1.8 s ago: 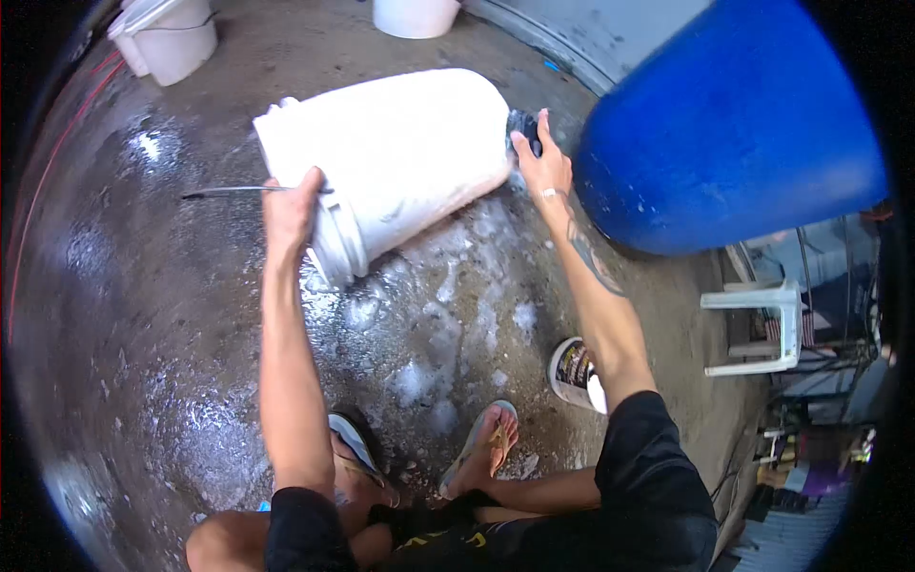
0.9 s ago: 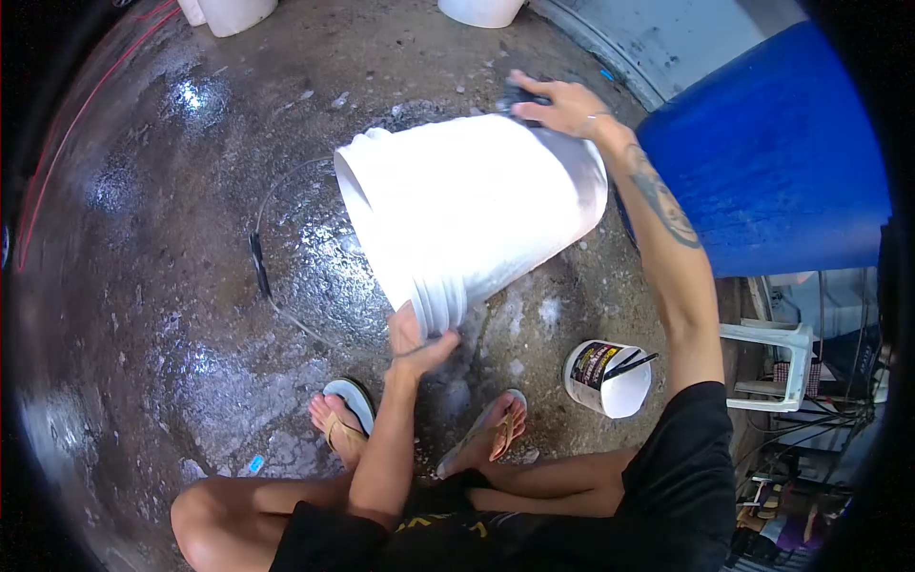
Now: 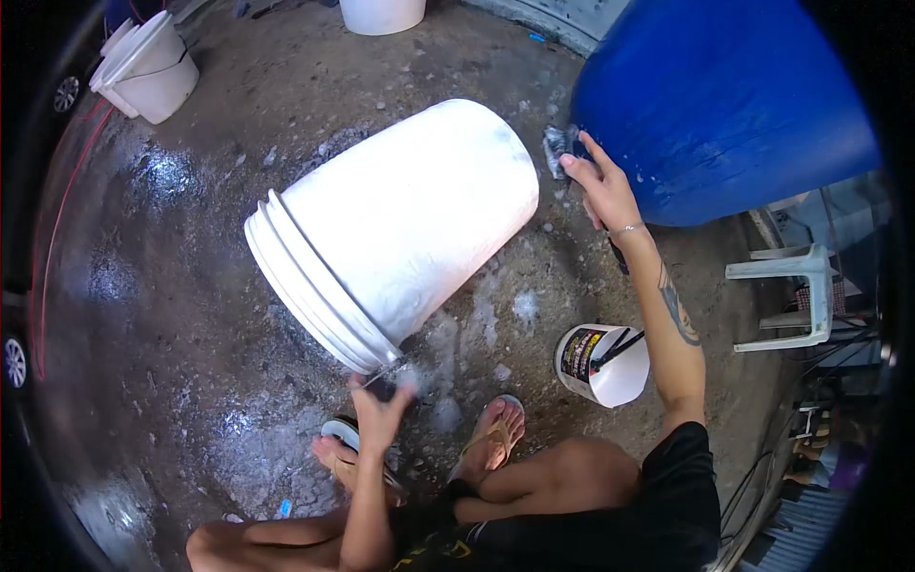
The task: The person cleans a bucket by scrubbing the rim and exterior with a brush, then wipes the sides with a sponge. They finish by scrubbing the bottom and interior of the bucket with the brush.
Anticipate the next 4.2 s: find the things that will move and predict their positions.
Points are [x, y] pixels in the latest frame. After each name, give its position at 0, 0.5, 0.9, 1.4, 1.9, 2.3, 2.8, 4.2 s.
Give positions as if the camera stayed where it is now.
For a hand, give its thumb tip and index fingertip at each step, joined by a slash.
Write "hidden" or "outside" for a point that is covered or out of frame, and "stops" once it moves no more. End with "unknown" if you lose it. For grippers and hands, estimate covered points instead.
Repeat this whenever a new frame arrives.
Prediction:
large white plastic bucket: [396, 229] [407, 231] [407, 230] [404, 228] [403, 230] [398, 244] [408, 242] [418, 251]
black scrub brush: [572, 157] [564, 227] [553, 180] [487, 255] [516, 296] [370, 179] [434, 137] [409, 122]
left hand: [394, 376]/[376, 373] [303, 216]/[285, 219] [296, 239]/[275, 237] [298, 221]/[272, 219] [298, 215]/[271, 213] [315, 237]/[284, 233] [315, 300]/[285, 284] [315, 286]/[293, 304]
right hand: [564, 159]/[582, 140] [553, 240]/[567, 222] [547, 196]/[567, 142] [495, 289]/[475, 233] [516, 322]/[495, 277] [369, 208]/[348, 139] [429, 150]/[432, 117] [412, 158]/[396, 91]

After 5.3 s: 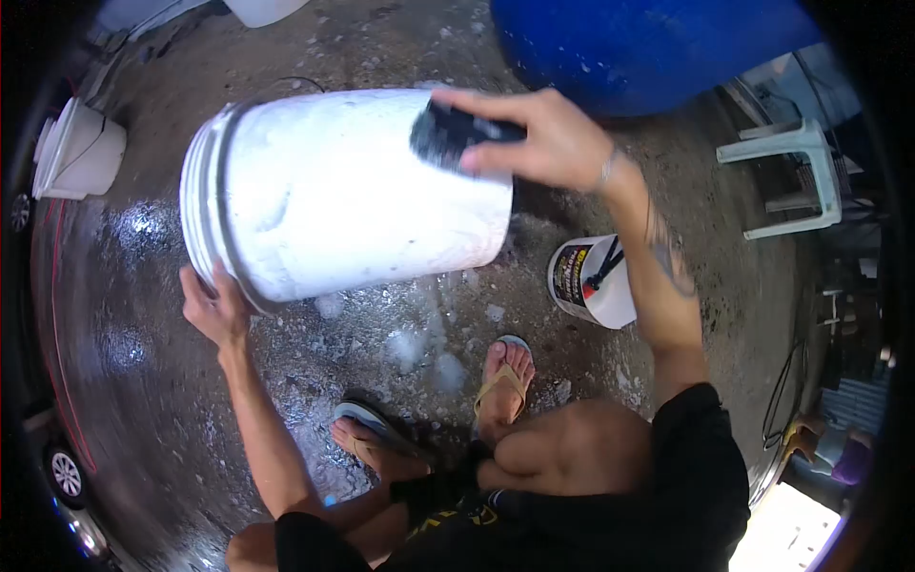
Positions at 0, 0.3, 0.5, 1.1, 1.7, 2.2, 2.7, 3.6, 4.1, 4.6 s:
large white plastic bucket: [347, 193] [337, 149] [335, 128] [315, 130] [195, 103] [193, 229] [218, 265] [203, 279] stops
black scrub brush: [465, 139] [486, 133] [531, 80] [603, 297] hidden hidden hidden [364, 274] [263, 299] [274, 273]
left hand: [211, 258]/[209, 262] [216, 152]/[185, 157] [224, 106]/[181, 119] [201, 82]/[170, 115] [214, 210]/[194, 183] [241, 350]/[220, 345] [113, 304]/[111, 292] [190, 289]/[156, 273] [192, 300]/[158, 284] [199, 285]/[159, 264]
right hand: [471, 168]/[447, 99] [488, 162]/[487, 92] [528, 86]/[559, 66] [605, 314]/[601, 293] [578, 316]/[579, 296] [596, 282]/[591, 266] [589, 342]/[588, 318] [346, 271]/[363, 239] [284, 292]/[281, 281] [290, 280]/[276, 264]

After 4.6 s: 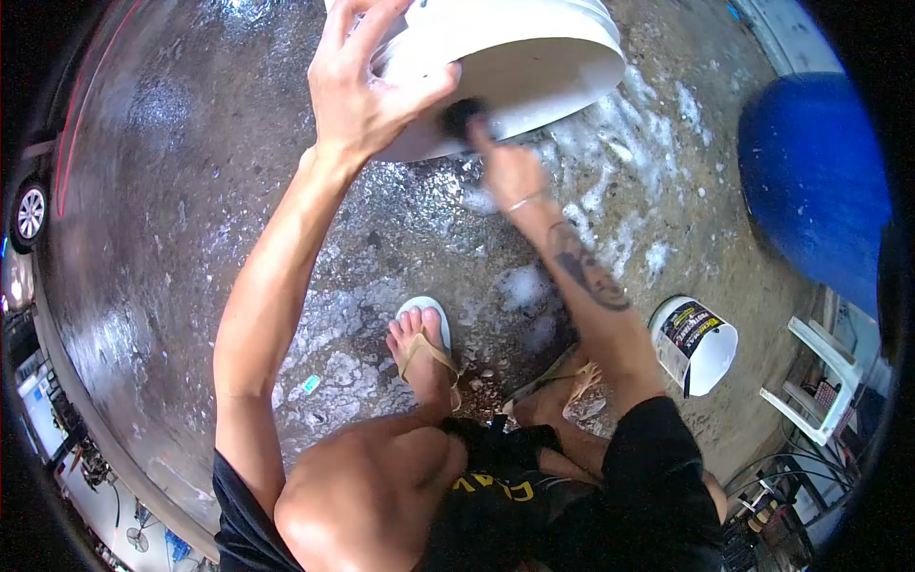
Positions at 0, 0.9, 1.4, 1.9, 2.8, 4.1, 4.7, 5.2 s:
large white plastic bucket: [479, 64] [532, 44] [508, 48] [386, 87] [373, 92] [366, 111] [378, 114] [361, 125]
black scrub brush: [469, 124] [522, 100] [486, 121] [383, 145] [404, 147] [439, 125] [405, 114] [349, 255]
left hand: [447, 68]/outside [610, 19]/outside [515, 43]/outside [285, 146]/[249, 130] [281, 166]/[249, 151] [282, 175]/[249, 152] [313, 146]/[272, 112] [291, 211]/[244, 195]
right hand: [488, 146]/[475, 117] [532, 118]/[534, 115] [479, 136]/[476, 122] [381, 173]/[389, 162] [410, 169]/[402, 147] [443, 154]/[449, 143] [412, 130]/[403, 97] [315, 235]/[309, 244]

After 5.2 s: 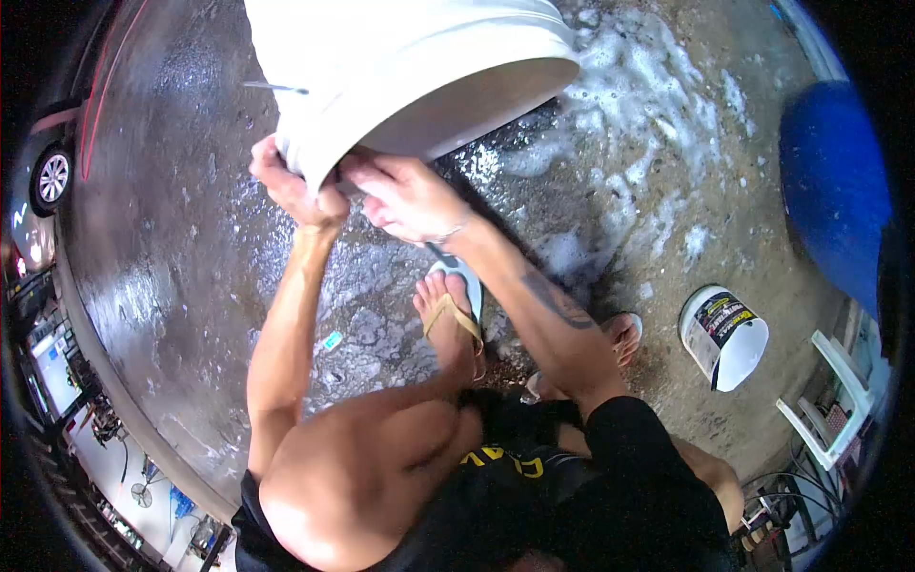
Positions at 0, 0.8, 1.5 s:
large white plastic bucket: [407, 69] [219, 113] [335, 6]
left hand: [328, 150]/[279, 131] [386, 124]/[284, 47] [384, 116]/[324, 80]
right hand: [352, 172]/[344, 185] [437, 142]/[445, 130] [428, 157]/[419, 157]

